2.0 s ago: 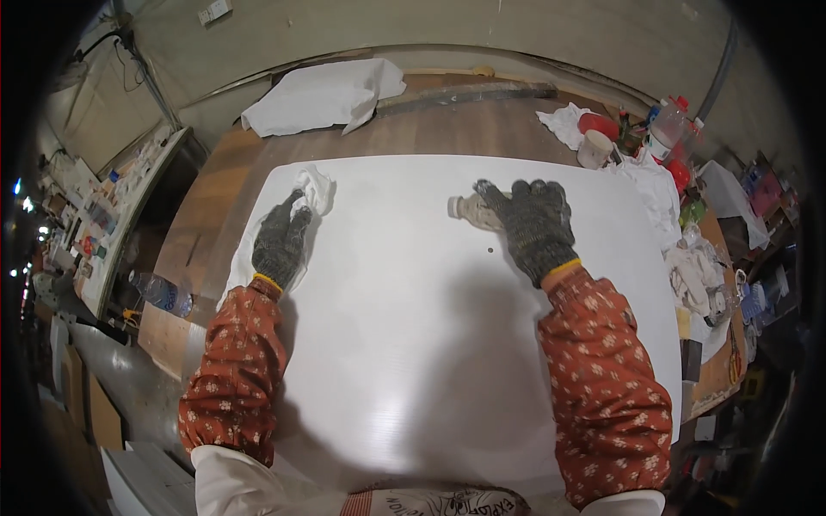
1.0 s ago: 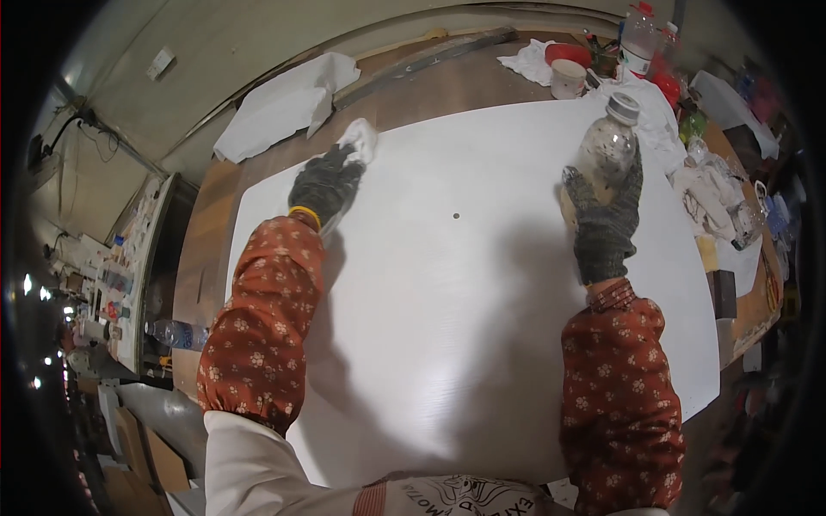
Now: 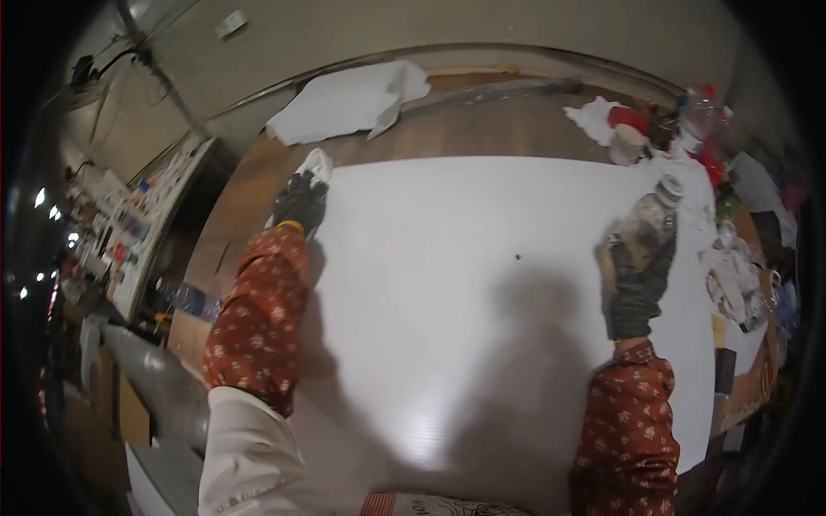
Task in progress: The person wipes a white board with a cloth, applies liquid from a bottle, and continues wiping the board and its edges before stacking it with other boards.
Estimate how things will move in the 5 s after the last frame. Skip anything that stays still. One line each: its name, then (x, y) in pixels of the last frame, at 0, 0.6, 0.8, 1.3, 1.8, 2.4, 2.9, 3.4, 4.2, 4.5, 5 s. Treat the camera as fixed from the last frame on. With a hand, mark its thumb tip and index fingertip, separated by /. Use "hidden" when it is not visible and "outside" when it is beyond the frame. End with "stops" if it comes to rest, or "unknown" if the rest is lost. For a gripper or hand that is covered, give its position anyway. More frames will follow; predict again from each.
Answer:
white wiping cloth: (314, 172) (439, 158) (600, 169) (581, 199) (602, 211) (665, 278) (652, 285) (606, 281) (644, 327) (564, 265) (385, 202)
small stained clear bottle with white cap: (649, 222) (758, 310) (728, 298) (689, 220) (687, 213) (758, 273) (747, 316) (703, 283) (753, 321) (747, 318) (715, 313)
left hand: (323, 191)/(318, 180) (458, 180)/(445, 169) (606, 200)/(596, 186) (583, 224)/(574, 196) (601, 233)/(601, 207) (684, 297)/(686, 288) (670, 322)/(672, 306) (592, 313)/(609, 288) (680, 308)/(688, 302) (617, 276)/(610, 255) (424, 215)/(409, 199)
right hand: (615, 242)/(663, 217) (739, 322)/(770, 296) (722, 331)/(749, 285) (701, 243)/(697, 198) (700, 231)/(694, 196) (743, 301)/(768, 264) (736, 348)/(757, 306) (716, 289)/(714, 268) (740, 344)/(762, 311) (733, 345)/(758, 309) (700, 349)/(730, 289)

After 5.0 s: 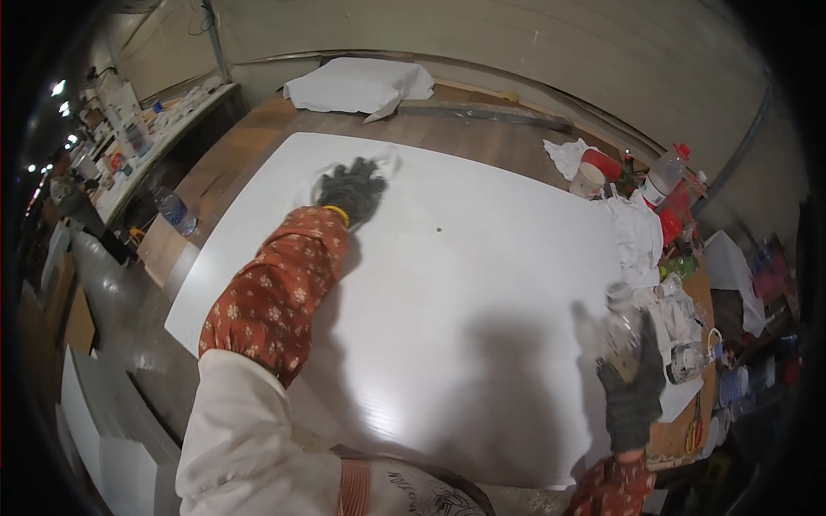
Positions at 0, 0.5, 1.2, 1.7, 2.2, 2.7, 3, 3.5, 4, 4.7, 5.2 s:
white wiping cloth: (355, 170) (292, 171) (351, 153) (406, 197) (413, 186) (391, 152) (409, 188) (417, 156) (422, 157) (356, 177) (315, 267)
small stained clear bottle with white cap: (623, 329) (455, 198) (539, 243) (569, 277) (576, 281) (567, 278) (577, 280) (574, 281) (571, 274) (581, 280) (579, 274)
left hand: (383, 189)/(376, 174) (292, 190)/(294, 180) (368, 176)/(372, 170) (424, 223)/(434, 200) (418, 206)/(428, 185) (398, 176)/(399, 157) (412, 205)/(416, 182) (420, 188)/(416, 151) (426, 192)/(421, 150) (378, 204)/(374, 178) (325, 272)/(331, 247)
right hand: (602, 359)/(643, 310) (478, 217)/(470, 181) (510, 269)/(567, 231) (539, 291)/(596, 277) (539, 289)/(599, 281) (536, 285)/(593, 274) (544, 288)/(601, 278) (540, 288)/(597, 279) (539, 289)/(598, 275) (550, 290)/(607, 281) (547, 286)/(600, 273)

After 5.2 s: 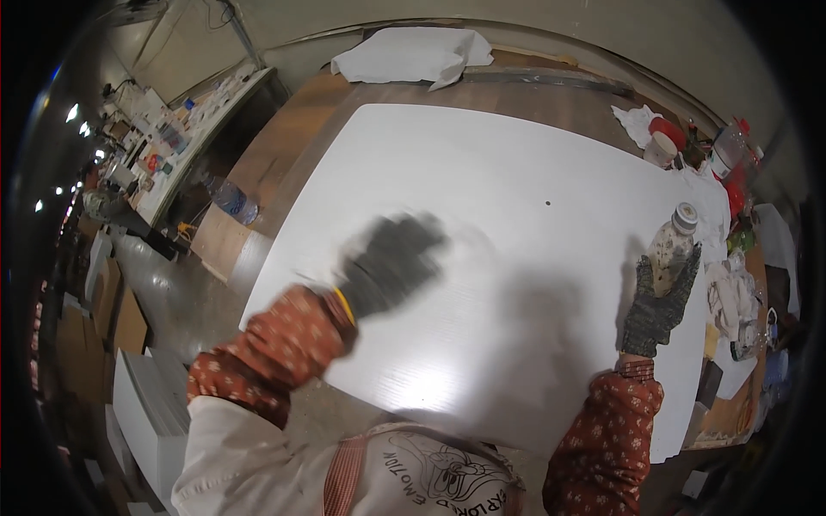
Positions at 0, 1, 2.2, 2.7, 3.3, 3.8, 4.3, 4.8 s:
white wiping cloth: (407, 248) (458, 306) (382, 194) (427, 196) (387, 346) (286, 267) (298, 250) (292, 241)
small stained clear bottle with white cap: (672, 248) (667, 247) (598, 241) (678, 256) (652, 259) (501, 300) (399, 308) (395, 354)
left hand: (419, 252)/(422, 225) (525, 359)/(542, 334) (400, 219)/(399, 199) (454, 232)/(457, 213) (427, 334)/(428, 307) (284, 281)/(282, 262) (282, 267)/(289, 245) (278, 246)/(289, 222)
right hand: (644, 260)/(691, 247) (645, 259)/(691, 242) (588, 278)/(620, 226) (654, 282)/(701, 262) (631, 282)/(676, 251) (540, 314)/(524, 272) (439, 326)/(409, 283) (433, 388)/(408, 334)

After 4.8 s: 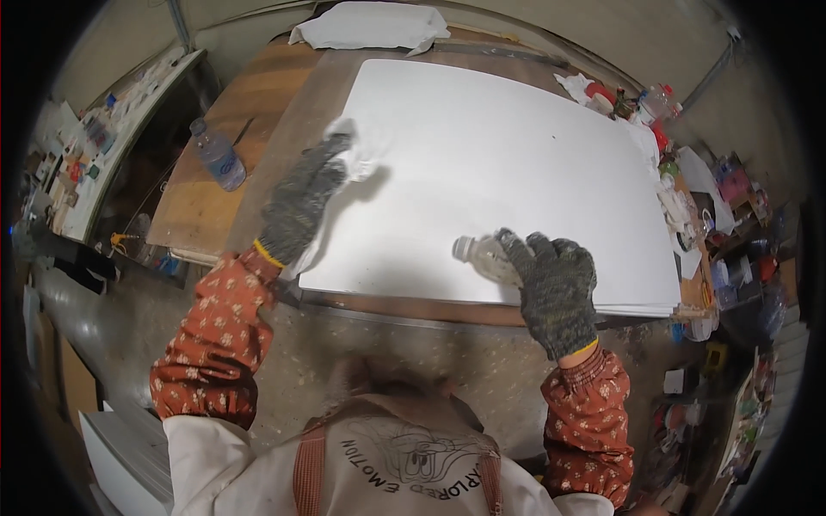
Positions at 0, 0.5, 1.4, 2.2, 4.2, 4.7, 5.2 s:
white wiping cloth: (355, 168) (447, 200) (391, 248) (245, 284) (514, 215) (435, 199) (528, 169)
small stained clear bottle with white cap: (492, 258) (647, 294) (619, 292) (535, 211) (416, 289) (267, 289) (324, 229)
left hand: (338, 175)/(347, 148) (517, 229)/(527, 200) (463, 250)/(461, 213) (224, 271)/(218, 241) (400, 339)/(401, 281) (264, 315)/(272, 280) (342, 277)/(314, 218)
right hand: (531, 278)/(510, 230) (631, 308)/(661, 289) (628, 310)/(642, 284) (561, 244)/(557, 192) (430, 302)/(405, 262) (423, 219)/(470, 169) (537, 201)/(534, 185)

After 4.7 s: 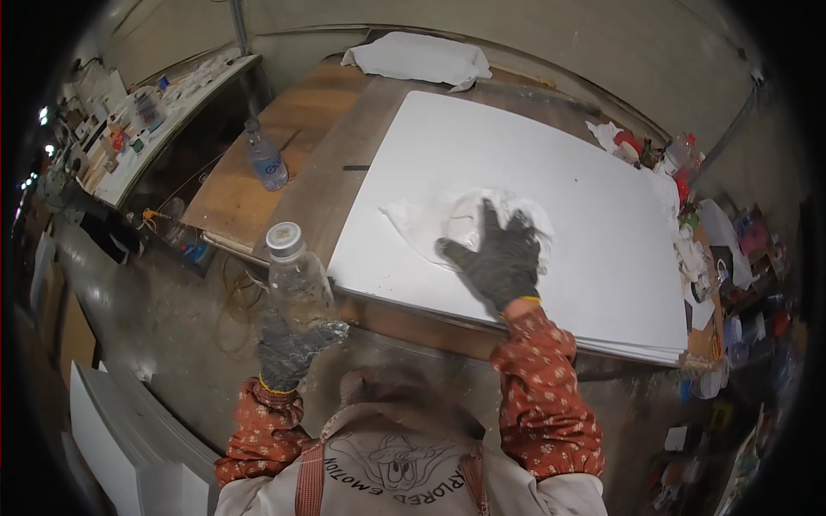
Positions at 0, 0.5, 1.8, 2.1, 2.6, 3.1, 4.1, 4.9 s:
white wiping cloth: (465, 226) (553, 208) (404, 273) (566, 225) (623, 267) (590, 243) (435, 255) (503, 248)
small stained clear bottle with white cap: (297, 284) (362, 236) (300, 245) (353, 237) (435, 236) (449, 236) (394, 212) (249, 245)
left hand: (289, 306)/(302, 277) (371, 281)/(354, 225) (330, 296)/(285, 240) (363, 284)/(336, 224) (417, 267)/(417, 209) (422, 260)/(437, 201) (375, 247)/(370, 193) (269, 280)/(242, 247)
right hand: (451, 243)/(500, 203) (559, 239)/(558, 225) (437, 272)/(436, 232) (579, 235)/(589, 214) (626, 281)/(623, 264) (597, 261)/(586, 234) (458, 275)/(462, 245) (510, 267)/(510, 234)

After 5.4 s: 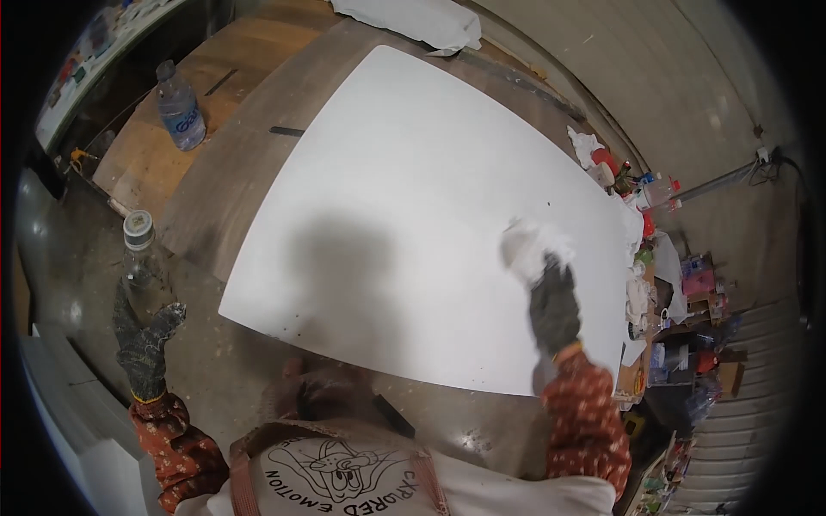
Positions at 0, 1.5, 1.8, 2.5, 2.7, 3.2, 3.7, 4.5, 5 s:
white wiping cloth: (536, 248) (578, 211) (474, 219) (455, 249) (525, 158) (536, 146) (552, 161) (496, 127) (312, 145)
small stained clear bottle with white cap: (146, 268) (518, 193) (377, 154) (171, 217) (180, 286) (185, 396) (247, 333) (208, 411) (219, 437)
left hand: (171, 306)/(136, 265) (493, 220)/(505, 172) (369, 212)/(385, 150) (205, 287)/(161, 245) (224, 323)/(168, 291) (232, 413)/(175, 386) (284, 372)/(209, 338) (261, 432)/(200, 412) (279, 444)/(206, 437)
right hand: (528, 278)/(536, 251) (559, 241)/(564, 219) (491, 244)/(502, 218) (473, 249)/(472, 218) (530, 169)/(536, 158) (537, 159)/(541, 158) (552, 173)/(558, 176) (509, 151)/(524, 132) (348, 166)/(347, 127)

